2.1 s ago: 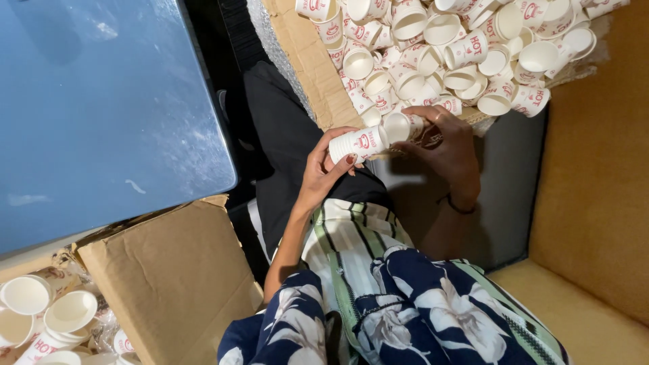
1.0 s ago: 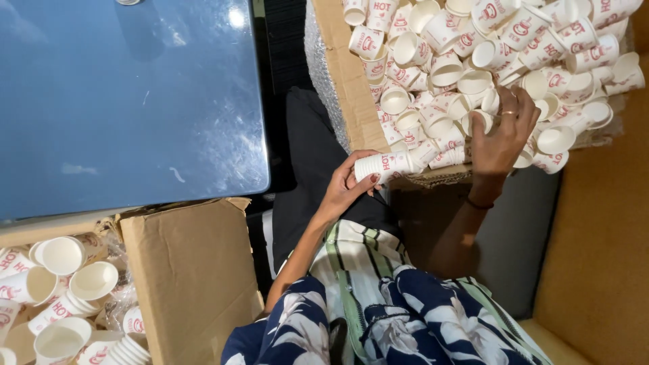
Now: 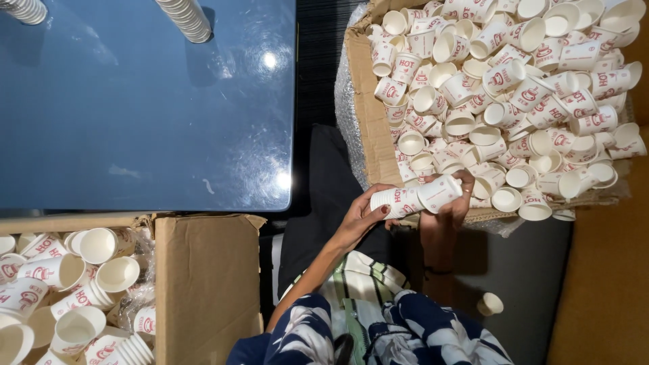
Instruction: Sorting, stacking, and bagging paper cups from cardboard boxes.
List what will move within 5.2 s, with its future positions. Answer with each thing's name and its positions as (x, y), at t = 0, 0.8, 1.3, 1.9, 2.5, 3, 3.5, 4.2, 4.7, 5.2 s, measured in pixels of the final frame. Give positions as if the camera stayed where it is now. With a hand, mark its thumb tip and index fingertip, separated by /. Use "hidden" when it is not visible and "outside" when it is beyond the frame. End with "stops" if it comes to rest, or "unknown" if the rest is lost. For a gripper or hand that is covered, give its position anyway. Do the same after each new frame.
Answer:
stack of nested white paper cups: (396, 202) (393, 202) (391, 199) (394, 202) (393, 204) (395, 204) (391, 203) (380, 194) (388, 201) (392, 213)
white paper cup with red print: (502, 115) (509, 116) (512, 117) (474, 173) (411, 199) hidden hidden hidden hidden hidden
white paper cup with red print: hidden hidden hidden (510, 134) (510, 134) (512, 143) (441, 216) (415, 250) (430, 247) (426, 204)
left hand: (389, 207)/(396, 191) (388, 212)/(396, 192) (386, 209)/(393, 190) (392, 210)/(397, 192) (392, 213)/(399, 190) (389, 215)/(397, 194) (388, 211)/(393, 191) (378, 201)/(383, 183) (384, 208)/(389, 189) (391, 223)/(397, 201)
right hand: (446, 208)/(458, 176) (469, 138)/(485, 108) (501, 133)/(517, 119) (487, 181)/(496, 172) (427, 210)/(428, 198) (496, 148)/(545, 135) (449, 193)/(452, 185) (459, 240)/(462, 239) (425, 246)/(438, 240) (424, 213)/(439, 205)

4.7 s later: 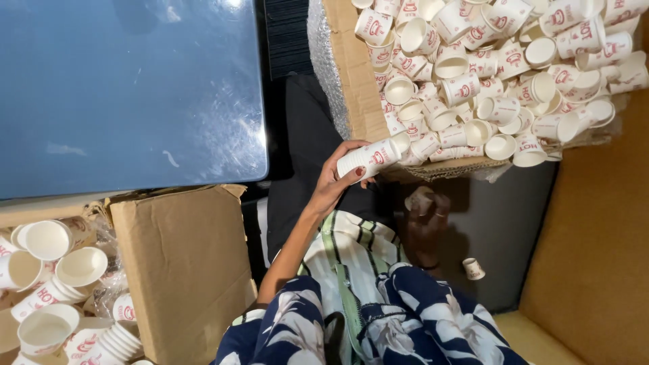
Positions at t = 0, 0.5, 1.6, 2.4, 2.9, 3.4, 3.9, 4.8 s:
stack of nested white paper cups: (368, 160) (374, 173) (366, 165) (367, 164) (369, 167) (365, 172) (371, 170) (369, 166)
white paper cup with red print: (418, 203) (409, 164) hidden hidden hidden hidden hidden hidden
white paper cup with red print: (400, 91) (400, 91) (396, 92) (429, 99) (404, 148) (403, 161) (401, 160) (393, 154)
white paper cup with red print: hidden hidden hidden hidden (399, 97) (399, 97) (392, 94) (434, 129)
left hand: (365, 170)/(369, 147) (373, 185)/(379, 159) (362, 177)/(368, 151) (362, 177)/(367, 150) (370, 178)/(374, 149) (363, 188)/(373, 155) (358, 185)/(371, 156) (355, 181)/(364, 152)
right hand: (412, 200)/(426, 192) (409, 171)/(424, 159) (379, 90)/(410, 79) (423, 107)/(442, 83) (413, 166)/(423, 131) (395, 179)/(395, 160) (396, 115)/(393, 93) (454, 128)/(456, 123)

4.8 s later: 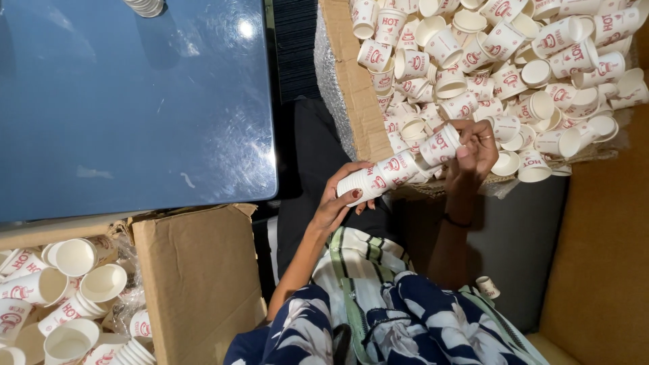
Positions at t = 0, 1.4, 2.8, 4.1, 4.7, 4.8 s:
white paper cup with red print: hidden (460, 157) (426, 165) hidden hidden hidden
white paper cup with red print: hidden hidden hidden (484, 145) (457, 147) (459, 143)
right hand: (460, 145)/(462, 141) (435, 163)/(451, 133) (439, 165)/(452, 150) (419, 171)/(423, 162) (460, 152)/(459, 134) (456, 148)/(464, 130)

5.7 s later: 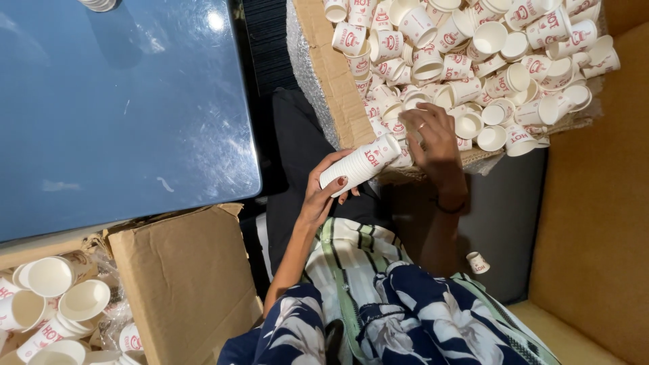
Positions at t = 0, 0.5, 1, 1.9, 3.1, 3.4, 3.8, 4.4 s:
stack of nested white paper cups: (359, 165) (359, 165) (364, 172) (361, 165) (358, 167) (357, 168) (268, 161) (193, 145)
white paper cup with red print: (416, 126) (412, 120) (394, 161) hidden hidden hidden hidden hidden
white paper cup with red print: (467, 125) (467, 125) (467, 125) (428, 134) hidden hidden hidden hidden
white paper cup with red print: hidden hidden hidden hidden (413, 133) (403, 143) hidden hidden
left hand: (348, 179)/(353, 152) (346, 178)/(352, 151) (352, 184)/(362, 158) (348, 178)/(355, 152) (340, 181)/(349, 156) (340, 182)/(348, 156) (275, 191)/(252, 158) (220, 175)/(144, 159)
right hand: (407, 132)/(405, 112) (408, 133)/(421, 108) (408, 147)/(394, 144) (423, 145)/(444, 119) (405, 141)/(409, 120) (417, 142)/(422, 123) (295, 148)/(296, 110) (239, 138)/(250, 93)

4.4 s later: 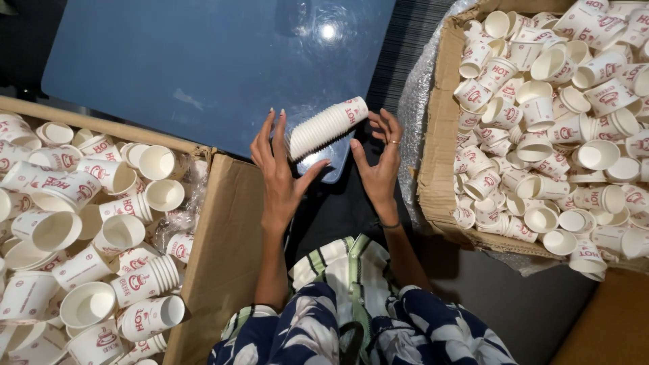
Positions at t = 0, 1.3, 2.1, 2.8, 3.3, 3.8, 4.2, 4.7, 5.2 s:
stack of nested white paper cups: (327, 128) (330, 144) stops
left hand: (329, 162)/(286, 119) (309, 172)/(292, 139) (315, 174)/(299, 141) (318, 175)/(301, 140) (313, 175)/(298, 144) (321, 173)/(309, 142) stops
right hand: (352, 140)/(384, 111) (303, 167)/(337, 123) (313, 169)/(345, 128) (313, 169)/(343, 129) (316, 168)/(344, 131) (317, 167)/(341, 131) stops

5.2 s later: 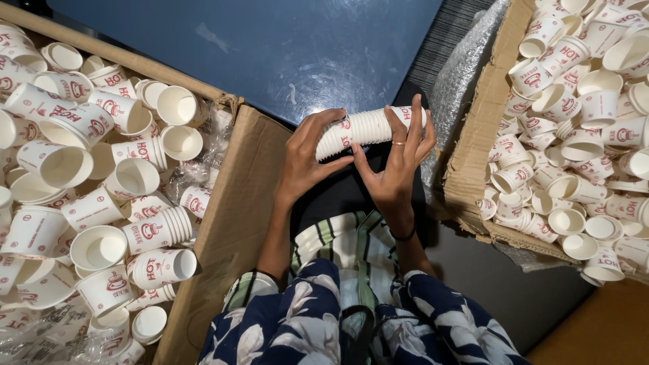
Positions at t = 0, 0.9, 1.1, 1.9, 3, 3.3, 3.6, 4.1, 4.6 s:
left hand: (353, 155)/(343, 115) (353, 151)/(343, 117) (363, 152)/(353, 109) (367, 150)/(364, 108) (367, 149)/(369, 112) (357, 149)/(363, 115) (357, 149)/(368, 116) (369, 151)/(374, 119) (360, 151)/(364, 118)
right hand: (354, 145)/(388, 109) (360, 144)/(384, 112) (360, 145)/(382, 113) (367, 144)/(380, 115) (375, 143)/(377, 117) (374, 143)/(376, 118) (380, 144)/(375, 119) (378, 148)/(386, 120) (385, 148)/(387, 122)

